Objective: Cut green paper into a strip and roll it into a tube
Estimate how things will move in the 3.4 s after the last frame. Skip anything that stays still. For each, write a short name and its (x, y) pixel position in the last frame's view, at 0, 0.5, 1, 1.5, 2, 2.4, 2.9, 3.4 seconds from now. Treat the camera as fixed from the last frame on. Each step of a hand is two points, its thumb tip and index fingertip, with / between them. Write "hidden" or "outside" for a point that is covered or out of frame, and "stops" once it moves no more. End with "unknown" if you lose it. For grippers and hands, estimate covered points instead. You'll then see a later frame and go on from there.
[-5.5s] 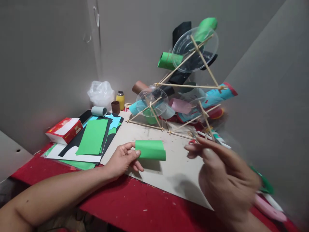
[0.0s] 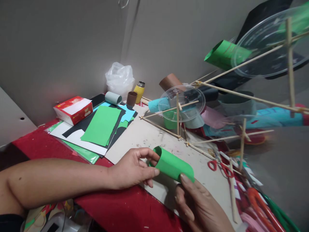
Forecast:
green paper tube: (173, 164) (173, 167) (170, 149) (172, 170) (178, 202) (186, 187) (174, 198) (176, 201)
left hand: (166, 174)/(158, 163) (168, 169)/(160, 179) (159, 148)/(161, 151) (161, 163)/(160, 164) (164, 171)/(161, 183) (169, 183)/(166, 167) (164, 186)/(165, 191) (167, 184)/(169, 189)
right hand: (178, 174)/(177, 197) (176, 177)/(171, 200) (204, 170)/(186, 159) (219, 193)/(212, 189) (200, 199)/(184, 192) (207, 188)/(190, 186) (198, 198)/(195, 214) (196, 199)/(174, 188)

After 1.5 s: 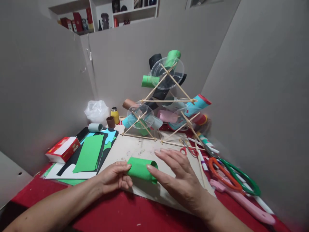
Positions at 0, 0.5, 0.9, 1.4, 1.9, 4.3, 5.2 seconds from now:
green paper tube: (142, 169) (147, 190) (152, 177) (146, 189) (148, 191) (147, 173) (147, 176)
left hand: (132, 167)/(135, 169) (136, 172)/(139, 184) (140, 179)/(141, 169) (140, 184)/(143, 188) (142, 182)/(146, 186) (142, 219)/(153, 206) (144, 179)/(149, 175)
right hand: (162, 171)/(149, 169) (156, 181)/(146, 180) (161, 172)/(153, 176) (157, 181)/(157, 193) (157, 183)/(144, 181) (153, 169)/(149, 172) (151, 169)/(149, 172)

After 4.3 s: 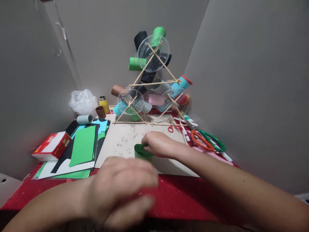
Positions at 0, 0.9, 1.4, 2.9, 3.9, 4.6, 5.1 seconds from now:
green paper tube: (143, 152) (144, 154) (148, 145) (142, 160) (140, 159) (127, 144) (131, 147)
left hand: (147, 187)/(155, 175) (142, 156)/(146, 152) (132, 150)/(133, 142) (130, 156)/(128, 166) (135, 159)/(132, 168) (122, 141)/(123, 153) (120, 148)/(122, 155)
right hand: (147, 148)/(144, 151) (146, 148)/(144, 151) (145, 143)/(141, 144) (140, 162)/(140, 162) (143, 153)/(138, 137) (150, 138)/(147, 133) (140, 151)/(136, 148)

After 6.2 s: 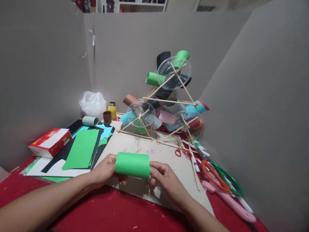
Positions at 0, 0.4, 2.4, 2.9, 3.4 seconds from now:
green paper tube: (133, 165) (134, 172) (147, 181) (146, 182) (143, 183)
left hand: (130, 168)/(129, 177) (133, 176)/(131, 184) (130, 175)/(129, 181) (132, 176)/(135, 179) (136, 179)/(132, 189)
right hand: (145, 167)/(143, 175) (146, 174)/(148, 188) unknown

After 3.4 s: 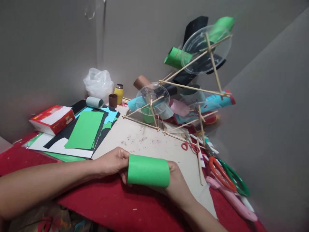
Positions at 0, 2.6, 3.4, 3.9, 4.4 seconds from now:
left hand: (142, 167)/(136, 175) (140, 170)/(123, 175) (136, 170)/(124, 177) (130, 173)/(123, 179) (129, 174)/(122, 179)

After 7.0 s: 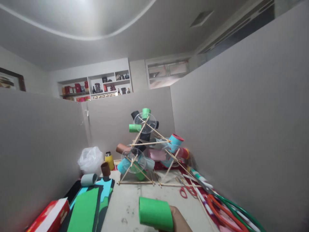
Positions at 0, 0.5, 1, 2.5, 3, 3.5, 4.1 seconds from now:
green paper tube: (156, 213) (159, 210) (162, 208) hidden hidden outside (141, 218)

